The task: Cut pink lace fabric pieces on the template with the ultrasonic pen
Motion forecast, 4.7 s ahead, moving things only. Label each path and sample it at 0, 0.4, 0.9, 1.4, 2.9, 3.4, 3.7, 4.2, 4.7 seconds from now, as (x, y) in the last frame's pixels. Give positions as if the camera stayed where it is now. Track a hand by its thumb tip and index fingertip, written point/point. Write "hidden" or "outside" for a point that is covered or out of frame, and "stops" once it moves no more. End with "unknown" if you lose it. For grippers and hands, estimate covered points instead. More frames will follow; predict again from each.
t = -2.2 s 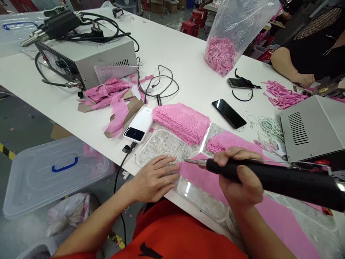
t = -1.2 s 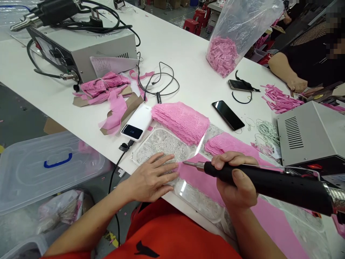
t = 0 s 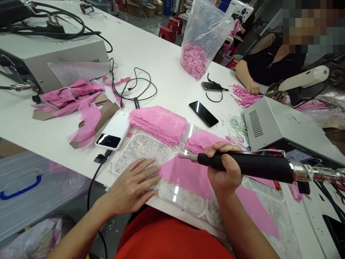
black ultrasonic cutting pen: (256, 165) (276, 173) (267, 170) (289, 175) (314, 191) (323, 196) (324, 199) (323, 198) (338, 209)
left hand: (154, 187)/(163, 179) (167, 178)/(176, 171) (179, 177)/(185, 164) stops
right hand: (222, 155)/(222, 153) (243, 159)/(243, 157) (236, 158)/(236, 156) (251, 161)/(250, 158) (273, 171)/(273, 169) (282, 179)/(280, 174) (281, 182)/(279, 177) (279, 181)/(277, 178) (293, 191)/(288, 186)

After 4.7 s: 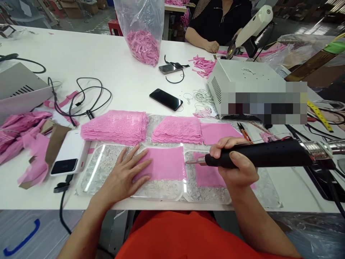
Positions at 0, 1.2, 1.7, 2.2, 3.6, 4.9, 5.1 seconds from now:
black ultrasonic cutting pen: (263, 155) (287, 153) (280, 151) (278, 151) outside (321, 164) (308, 161)
left hand: (147, 174)/(153, 160) (198, 190)/(201, 178) (202, 184)/(203, 170) (201, 183)/(204, 169) (197, 169)/(201, 158) (201, 172)/(199, 160) (200, 172)/(198, 160)
right hand: (231, 152)/(228, 148) (248, 147)/(247, 142) (242, 145)/(241, 140) (241, 145)/(241, 142) (300, 155)/(299, 154) (277, 155)/(277, 150) (264, 152)/(264, 148)

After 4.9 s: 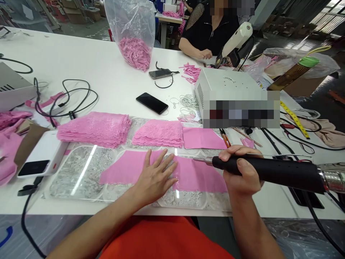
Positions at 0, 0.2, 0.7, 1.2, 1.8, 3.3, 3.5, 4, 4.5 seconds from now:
black ultrasonic cutting pen: (272, 170) (259, 167) (252, 167) (248, 181) (237, 179) outside outside (335, 191) outside
left hand: (177, 177)/(177, 165) (177, 177)/(176, 165) (172, 173)/(174, 163) (172, 204)/(178, 191) (173, 209)/(177, 192) (173, 177)/(181, 167) stops
right hand: (239, 161)/(239, 156) (227, 158)/(227, 153) (226, 158)/(226, 153) (218, 169)/(217, 163) (211, 167)/(210, 164) (291, 182)/(289, 176) (287, 181)/(284, 175) (277, 176)/(276, 171) (290, 184)/(288, 178)

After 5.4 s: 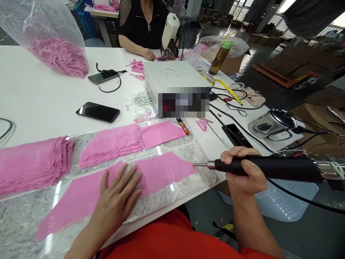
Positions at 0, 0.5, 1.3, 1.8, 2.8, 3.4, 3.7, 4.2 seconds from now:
black ultrasonic cutting pen: (274, 168) (267, 167) (234, 170) (219, 172) stops
pink lined lace panel: (78, 201) (78, 201) (78, 201) (78, 201) (80, 217) (20, 159) outside hidden
pink lined lace panel: (159, 171) (159, 171) (160, 163) (126, 180) (98, 199) (40, 147) (10, 172) (13, 171)
left hand: (135, 188)/(142, 174) (135, 190)/(142, 176) (189, 170)/(190, 170) (88, 176)/(90, 179) (49, 246)/(49, 232) outside outside (78, 171)/(80, 166)

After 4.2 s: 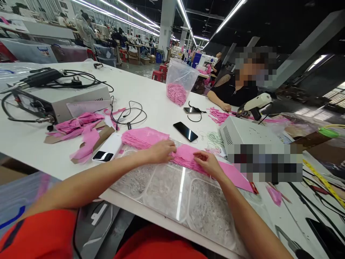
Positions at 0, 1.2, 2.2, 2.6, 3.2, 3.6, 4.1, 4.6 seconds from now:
sheer pink lace piece: (189, 153) (175, 184) (203, 179) stops
sheer pink lace piece: hidden (193, 156) (186, 153) (185, 153) (224, 149) (249, 201) (259, 206) (257, 204)
left hand: (172, 156)/(174, 154) (156, 173)/(154, 178) (174, 151)/(173, 154) (177, 154)/(175, 149) (210, 155)/(203, 152) (212, 192)/(210, 191) (204, 179)/(209, 171) (212, 184)/(208, 184)
right hand: (194, 156)/(192, 154) (185, 188)/(180, 187) (183, 155)/(182, 151) (184, 148)/(182, 150) (234, 144)/(231, 144) (261, 213)/(261, 217) (271, 233)/(275, 242) (267, 229)/(270, 237)

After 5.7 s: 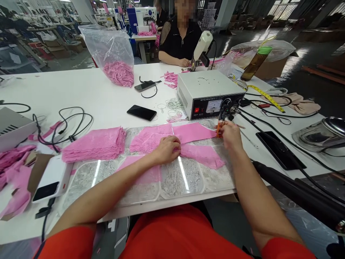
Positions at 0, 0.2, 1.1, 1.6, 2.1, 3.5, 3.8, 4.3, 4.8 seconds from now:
sheer pink lace piece: (202, 155) (202, 155) (193, 155) (203, 156) (206, 165) (198, 169) stops
sheer pink lace piece: (151, 137) (151, 137) (151, 137) (151, 137) (151, 137) (153, 135) (152, 135) (151, 138) (157, 147)
orange-handled thread snips: (219, 127) (207, 137) (196, 150) (227, 156) (229, 163) (182, 141) (181, 141) (184, 139) (198, 156)
left hand: (179, 151)/(180, 153) (179, 151)/(180, 153) (175, 158)/(177, 154) (187, 165)/(187, 166) (190, 175)/(188, 178) (176, 144)/(174, 148) (174, 146)/(173, 150) (172, 146)/(173, 150) (154, 141)/(159, 141)
right hand: (220, 124)/(214, 125) (198, 143)/(197, 143) (191, 153)/(190, 155) (222, 157)/(223, 156) (227, 164)/(225, 160) (177, 144)/(180, 148) (176, 144)/(180, 148) (176, 144)/(182, 148) (191, 163)/(196, 167)

